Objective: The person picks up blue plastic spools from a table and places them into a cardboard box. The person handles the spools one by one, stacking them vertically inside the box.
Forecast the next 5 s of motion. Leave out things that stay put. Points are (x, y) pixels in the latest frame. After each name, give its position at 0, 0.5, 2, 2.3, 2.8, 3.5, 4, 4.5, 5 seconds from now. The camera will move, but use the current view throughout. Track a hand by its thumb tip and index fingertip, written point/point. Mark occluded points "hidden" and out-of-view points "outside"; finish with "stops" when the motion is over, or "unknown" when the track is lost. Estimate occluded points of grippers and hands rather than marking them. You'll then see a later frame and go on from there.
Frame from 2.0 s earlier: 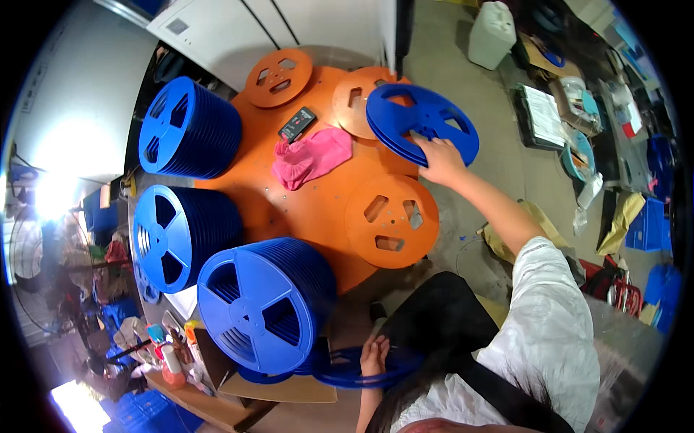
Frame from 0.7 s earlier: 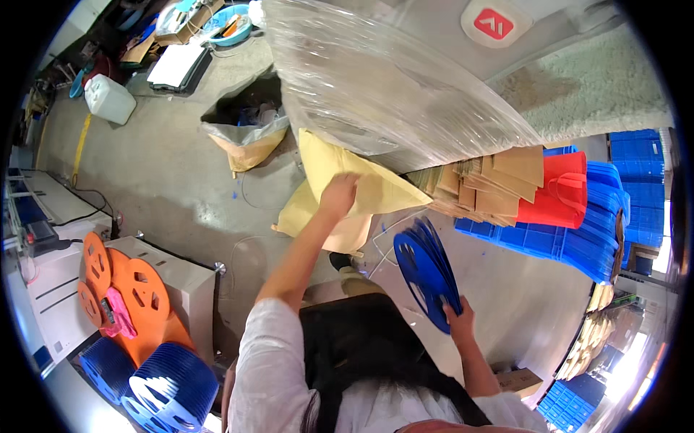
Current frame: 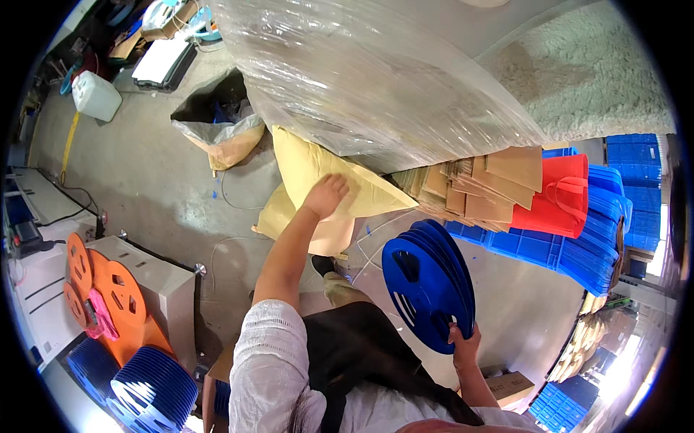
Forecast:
bunch of blue plastic spools: (428, 286) (438, 281) hidden hidden (249, 260) hidden hidden hidden hidden
yellow woven sack: (331, 191) (323, 203) (275, 245) (261, 248) (257, 250) (265, 247) (210, 367) stops
open cardboard box: (217, 392) (217, 392) (217, 392) (217, 392) (217, 392) (217, 392) (217, 392) (250, 416) (261, 397)
left hand: (340, 196)/(344, 189) (321, 223)/(322, 219) (300, 339)/(303, 330) (269, 328)/(268, 323) (261, 337)/(260, 335) (312, 313)/(296, 293) (296, 401)/(298, 404) (289, 398)/(292, 399) (311, 389)/(313, 389)
right hand: (451, 325)/(455, 321) (478, 334)/(475, 327) (284, 275)/(286, 268) (301, 233)/(288, 207) (328, 198)/(332, 185) (324, 193)/(319, 166) (252, 350)/(239, 345) (205, 382)/(194, 378) (222, 364)/(217, 354)

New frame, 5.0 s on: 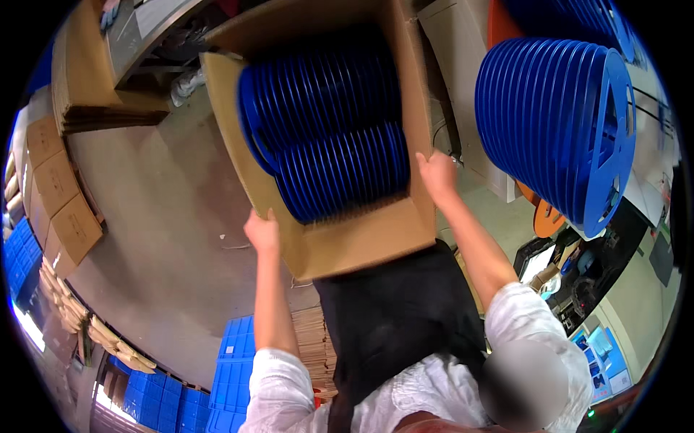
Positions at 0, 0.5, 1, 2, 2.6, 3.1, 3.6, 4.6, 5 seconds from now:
open cardboard box: (323, 135) (321, 162) (324, 117) (312, 115) (312, 103) stops
left hand: (273, 220)/(267, 213) (258, 277)/(252, 266) (270, 226)/(262, 215) (251, 230)/(246, 216) (257, 242)/(252, 226) (262, 241)/(256, 230) (263, 240)/(258, 231) (265, 234)/(260, 227) (260, 233)/(256, 226)
right hand: (420, 167)/(431, 177) (443, 214)/(453, 228) (420, 175)/(432, 180) (376, 168)/(383, 142) (370, 143)/(374, 123) (363, 183)/(367, 159) (357, 122)/(363, 101) (331, 68)/(332, 58) (328, 145)/(329, 115)

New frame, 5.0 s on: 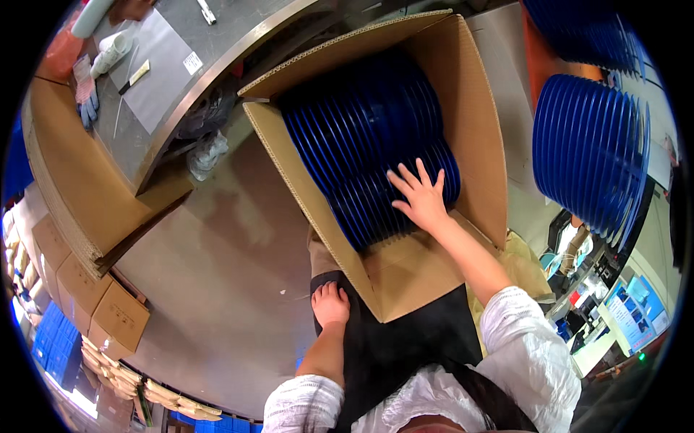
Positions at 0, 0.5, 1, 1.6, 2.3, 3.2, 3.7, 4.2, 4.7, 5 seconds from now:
open cardboard box: (374, 160) (388, 158) (341, 197) (361, 181) (390, 171) (381, 158) (377, 162) (385, 161) (376, 157) (374, 155)
left hand: (340, 286)/(334, 280) (332, 251)/(324, 243) (308, 277)/(301, 269) (338, 275)/(328, 270) (348, 280)/(334, 270) (347, 292)/(333, 281) (335, 303)/(328, 292) (335, 299)/(326, 283) (333, 305)/(319, 291) (338, 299)/(328, 287)
right hand: (397, 196)/(393, 167) (482, 178)/(487, 161) (450, 190)/(448, 183) (465, 175)/(468, 163) (478, 199)/(484, 190) (476, 226)/(478, 221) (476, 226)/(482, 219) (476, 236)/(478, 228) (467, 238)/(472, 228) (464, 224)/(474, 205)

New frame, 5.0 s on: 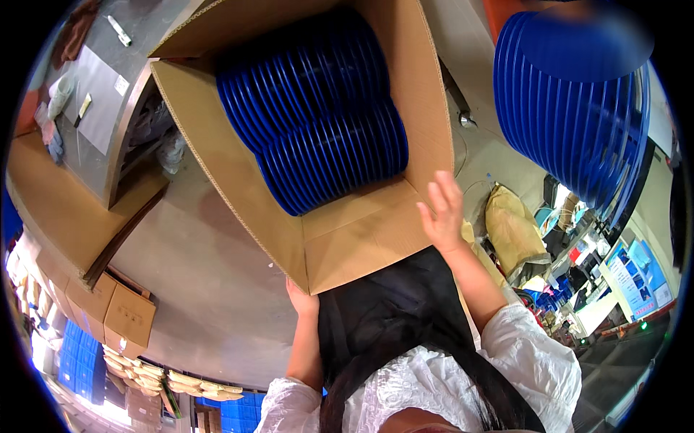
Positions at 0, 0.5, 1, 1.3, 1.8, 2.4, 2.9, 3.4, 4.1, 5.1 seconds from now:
open cardboard box: (312, 130) (309, 129) (316, 132) (316, 132) (316, 132) (316, 132) (316, 132) (316, 132) (316, 132) (298, 129)
blue plastic spool: hidden (395, 134) (431, 157) (451, 161) (453, 157) (449, 160) (450, 135) (434, 140) (394, 134) (394, 134)
blue plastic spool: hidden hidden (408, 160) (427, 164) (431, 160) (407, 146) hidden hidden hidden hidden
left hand: (309, 275)/(300, 264) (321, 271)/(309, 267) (275, 278)/(262, 270) (334, 237)/(323, 214) (422, 167)/(405, 145) (396, 148)/(387, 142) (389, 145)/(396, 141) (363, 150)/(373, 142) (377, 180)/(377, 174) (228, 170)/(198, 153)
right hand: (422, 193)/(430, 172) (384, 141)/(387, 135) (440, 198)/(447, 195) (467, 201)/(476, 196) (469, 204)/(476, 203) (476, 209)/(481, 211) (505, 207)/(503, 198) (477, 197)/(479, 193) (419, 195)/(426, 175) (380, 170)/(381, 155)

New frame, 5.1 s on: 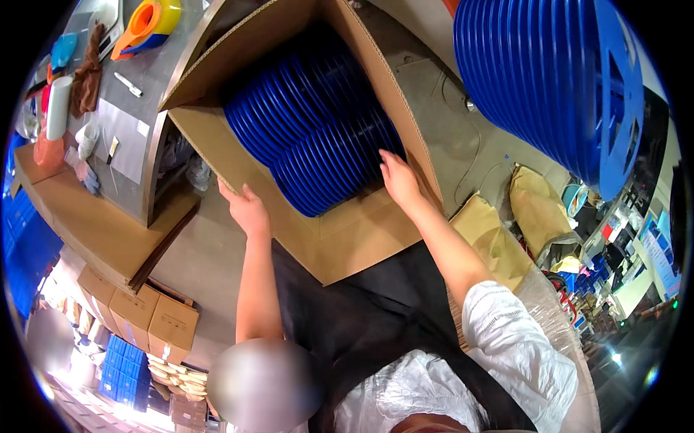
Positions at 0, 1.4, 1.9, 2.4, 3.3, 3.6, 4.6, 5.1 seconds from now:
blue plastic spool: (385, 132) (445, 165) (448, 169) (413, 134) hidden hidden hidden hidden
blue plastic spool: hidden hidden (381, 141) (373, 140) (393, 167) (420, 161) (398, 139) (378, 131)
left hand: (246, 185)/(219, 174) (325, 177)/(326, 153) (395, 137)/(398, 130) (383, 197)/(382, 192) (404, 262)/(401, 255) (418, 237)/(423, 232) (395, 190)/(397, 174) (390, 233)/(392, 216)
right hand: (384, 167)/(383, 153) (467, 250)/(475, 238) (466, 263)/(478, 251) (438, 205)/(445, 187) (420, 220)/(427, 186) (478, 221)/(452, 212) (472, 217)/(440, 212) (403, 199)/(417, 174)

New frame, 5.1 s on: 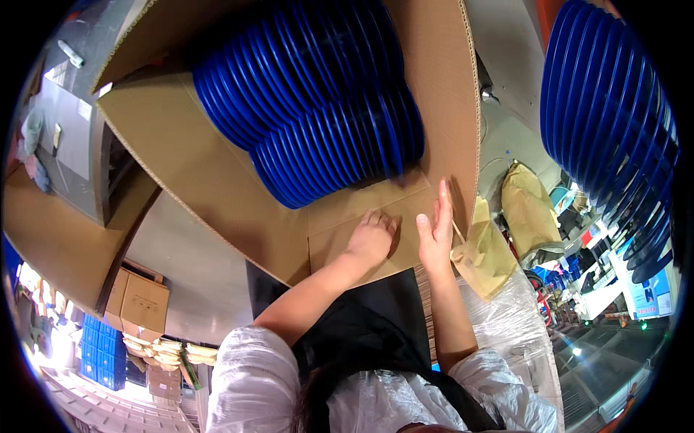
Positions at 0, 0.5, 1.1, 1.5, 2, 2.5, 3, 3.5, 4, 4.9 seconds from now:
blue plastic spool: hidden hidden (341, 32) (361, 77) (507, 130) (469, 106) (444, 57) (446, 54) hidden hidden
blue plastic spool: hidden hidden hidden hidden hidden (371, 27) (383, 93) (359, 225) (362, 223) (466, 153)
left hand: (388, 236)/(391, 215) (257, 265)/(239, 247) (263, 244)/(248, 225) (228, 243)/(203, 227) (380, 36)/(387, 30) (368, 52)/(366, 54) (375, 216)/(380, 208) (376, 333)/(379, 329) (387, 319)/(392, 312) (316, 77)/(315, 44)
right hand: (418, 212)/(438, 181) (354, 138)/(354, 122) (341, 73)/(343, 65) (413, 161)/(415, 127) (508, 264)/(509, 242) (496, 211)/(489, 193) (486, 133)/(489, 112) (483, 122)/(488, 98) (431, 254)/(428, 178) (512, 276)/(476, 252)

